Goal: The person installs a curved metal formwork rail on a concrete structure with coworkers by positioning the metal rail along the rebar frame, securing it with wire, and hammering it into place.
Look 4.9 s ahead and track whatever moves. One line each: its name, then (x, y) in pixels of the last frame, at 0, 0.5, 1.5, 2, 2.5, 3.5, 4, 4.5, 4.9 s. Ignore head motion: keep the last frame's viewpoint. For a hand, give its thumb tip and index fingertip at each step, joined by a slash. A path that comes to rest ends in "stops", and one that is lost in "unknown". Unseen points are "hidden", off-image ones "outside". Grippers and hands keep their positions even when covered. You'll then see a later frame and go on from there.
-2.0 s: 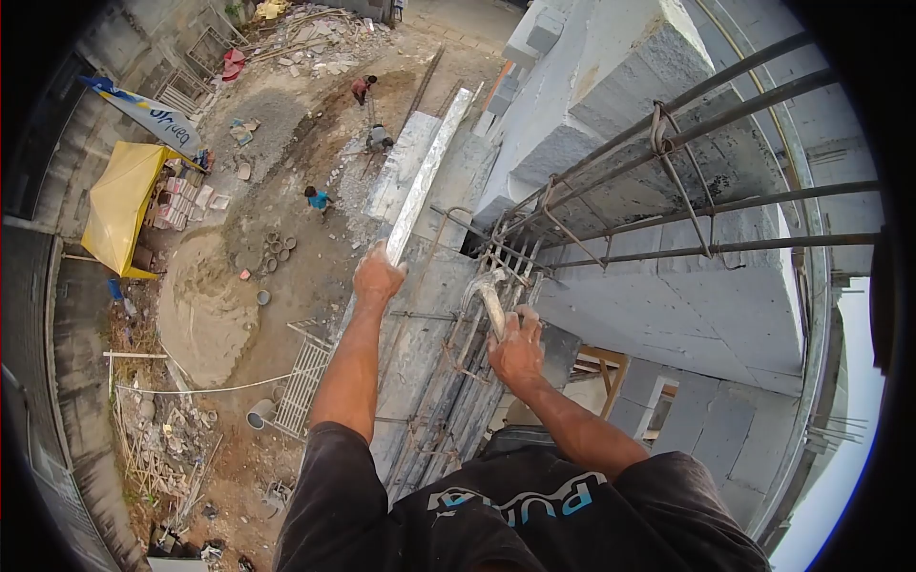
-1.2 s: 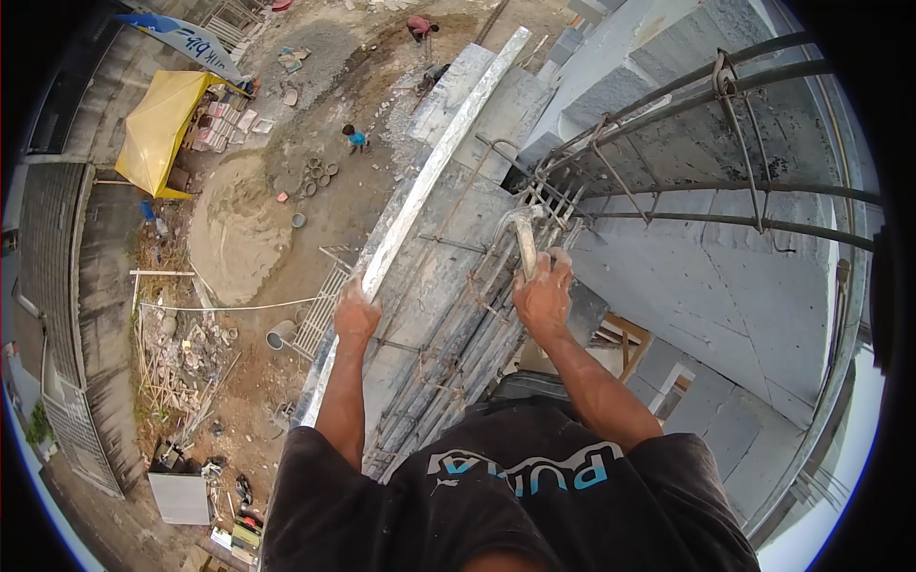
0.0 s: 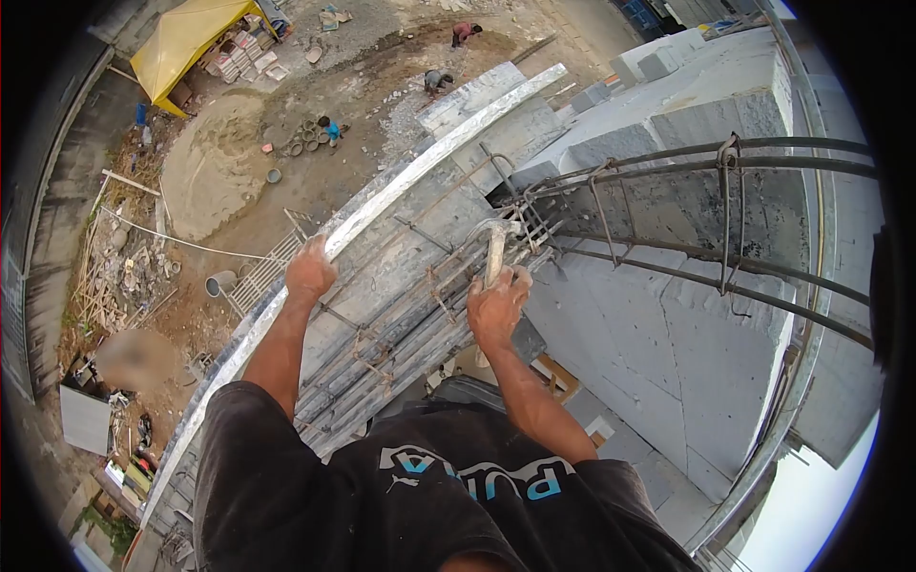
long silver metal rail: (331, 247) (289, 285) (289, 285) (289, 285) (289, 285) (347, 234) (348, 232) (292, 281) (292, 281)
left hand: (332, 263)/(322, 237) (349, 265)/(321, 232) (425, 338)/(396, 314) (422, 337)/(396, 314) (364, 254)/(335, 223) (342, 250)/(334, 225) (355, 244)/(336, 210) (526, 499)/(539, 438) outside

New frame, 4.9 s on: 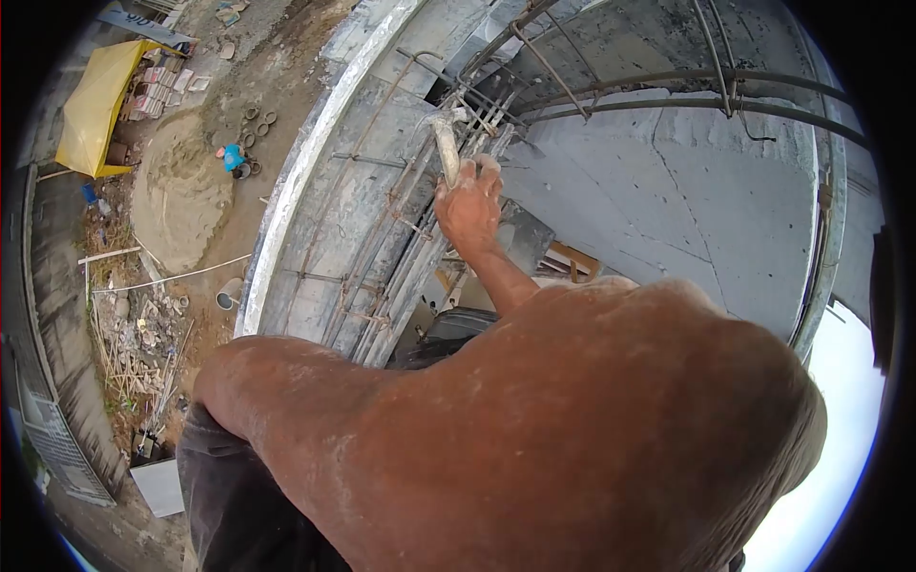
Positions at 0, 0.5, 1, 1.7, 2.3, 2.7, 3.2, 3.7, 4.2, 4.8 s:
claw hammer with wooden handle: (448, 153) (445, 154) (441, 159) (433, 159) (441, 160) (444, 164) (447, 167) (449, 184) stops
left hand: outside/(615, 558) (425, 260)/(395, 233) (399, 273)/(359, 255) (394, 271)/(358, 261) stops
right hand: (442, 190)/(462, 166) (443, 184)/(466, 169) (425, 195)/(437, 175) (415, 211)/(426, 199) (424, 208)/(432, 190) (428, 212)/(437, 193) (431, 200)/(443, 189) (439, 237)/(440, 226) (435, 214)/(441, 210) (432, 213)/(438, 202)

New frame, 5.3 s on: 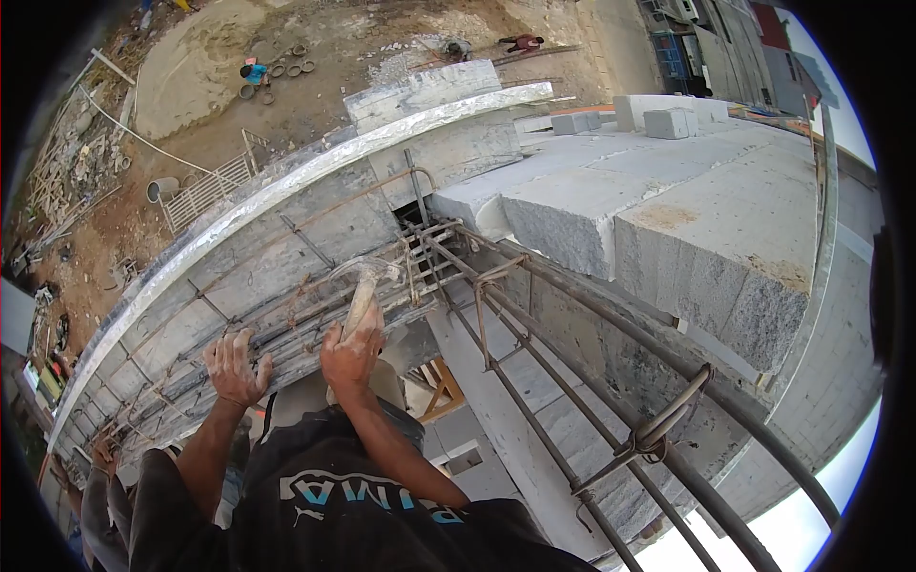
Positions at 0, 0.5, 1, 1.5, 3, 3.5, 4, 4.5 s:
claw hammer with wooden handle: (359, 303) (366, 295) (369, 290) (377, 300) (365, 277) (375, 282) (374, 292) (358, 334)
left hand: (266, 356)/(246, 330) (265, 357)/(246, 330) (263, 358)/(245, 332) (393, 244)/(375, 193) (412, 162)/(414, 165) (255, 357)/(228, 332) (271, 369)/(239, 350) (267, 365)/(239, 346)
right hand: (326, 330)/(336, 323) (332, 323)/(343, 319) (333, 317)/(356, 311) (329, 323)/(355, 302) (326, 310)/(345, 308) (341, 307)/(354, 308) (352, 300)/(360, 303) (333, 358)/(357, 337)

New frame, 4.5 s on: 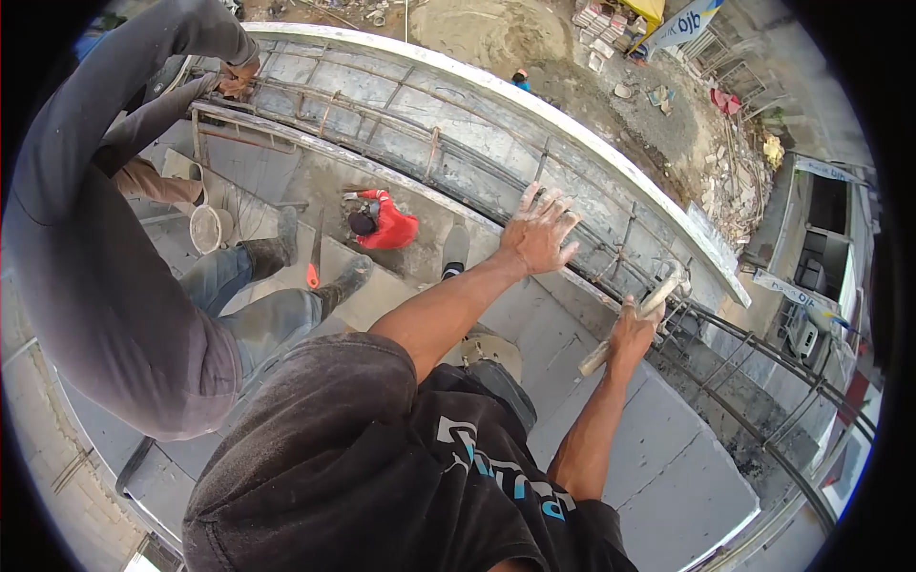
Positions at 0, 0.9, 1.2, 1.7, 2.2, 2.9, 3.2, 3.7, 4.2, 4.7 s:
long silver metal rail: (508, 93) (492, 84) (443, 68) (408, 53) (408, 53) (530, 97) (546, 104) (570, 106) (596, 137) (600, 138)
claw hammer with wooden handle: (651, 306) (633, 266) (631, 274) (636, 279) (637, 282) (623, 274) (614, 270) (660, 265) (658, 269) (672, 277)
left hand: (574, 248)/(577, 215) (557, 137)/(558, 107) (554, 141)/(549, 118) (553, 145)/(547, 125) (553, 142)/(544, 124) (552, 135)/(553, 112) (551, 135)/(555, 112) (600, 143)/(590, 126) (570, 145)/(579, 125) (568, 144)/(577, 124)
right hand: (619, 301)/(627, 308) (608, 262)/(627, 263) (610, 268)/(624, 270) (611, 276)/(635, 270) (609, 296)/(624, 285) (607, 262)/(631, 268) (614, 273)/(636, 262) (669, 283)/(673, 278) (682, 287)/(683, 285) (707, 299)/(721, 297)

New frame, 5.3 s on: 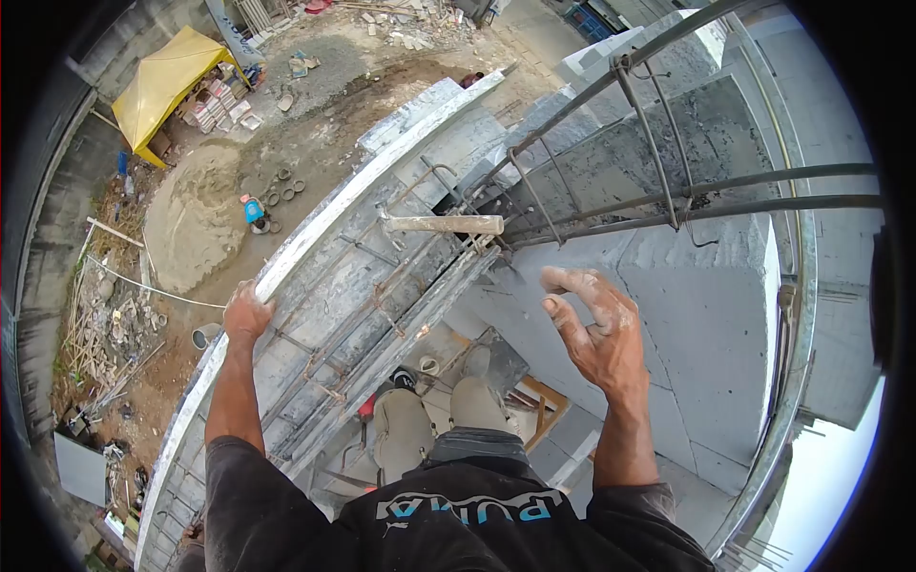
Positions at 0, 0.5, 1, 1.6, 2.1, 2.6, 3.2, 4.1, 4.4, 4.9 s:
thin piece of tie wire: hidden hidden hidden hidden (798, 356) (793, 329) (795, 342) (802, 363) hidden hidden
left hand: (270, 302)/(251, 283) (267, 299)/(246, 274) (259, 289)/(228, 269) (305, 342)/(273, 317) (348, 366)/(319, 342) (351, 368)/(321, 345) (741, 458)/(766, 382) (812, 366)/(817, 340) (703, 463)/(705, 444) (459, 407)/(448, 396)
right hand: (545, 318)/(548, 279) (780, 380)/(790, 359) (833, 399)/(833, 392) (803, 414)/(804, 408) (811, 385)/(814, 373) (795, 353)/(793, 346) (797, 375)/(794, 358) (803, 380)/(798, 364) (859, 407)/(858, 380) (513, 495)/(462, 458)

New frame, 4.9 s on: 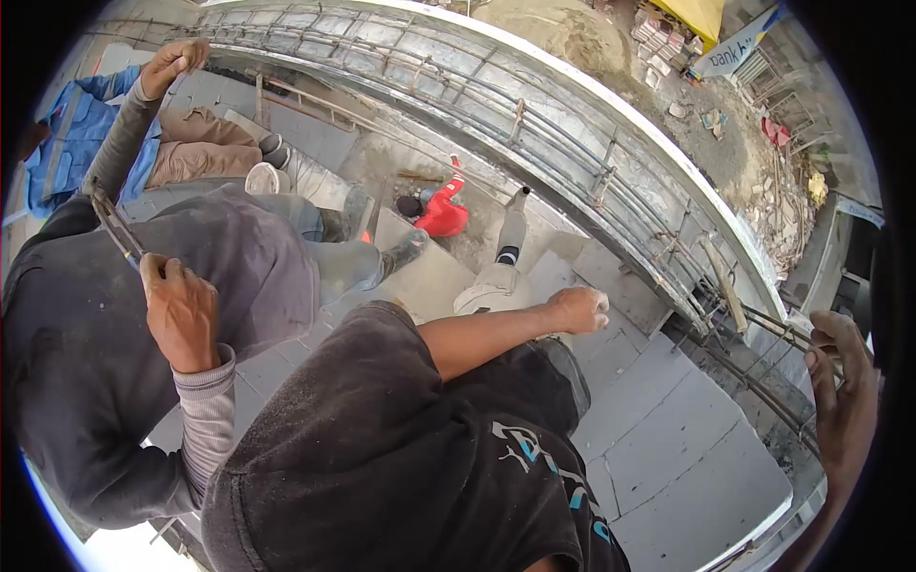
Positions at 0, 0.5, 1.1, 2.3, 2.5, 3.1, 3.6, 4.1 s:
long silver metal rail: (551, 64) (551, 64) (551, 64) (551, 64) (551, 64) (551, 64) (466, 24) (473, 23)
claw hammer with wooden handle: (721, 283) (721, 283) (723, 274) (334, 66) (186, 52) stops
left hand: (604, 326)/(601, 313) (486, 281)/(480, 276) (461, 286)/(460, 286) (569, 149)/(574, 145) (578, 163)/(564, 148) (568, 71)/(555, 33) (536, 75)/(530, 48) (529, 70)/(520, 51)
right hand: (813, 359)/(823, 325) (631, 217)/(632, 204) (726, 292)/(734, 296) (339, 65)/(348, 39) (319, 37)/(330, 13) (697, 191)/(711, 172) (678, 178)/(697, 168) (674, 160)/(684, 149)

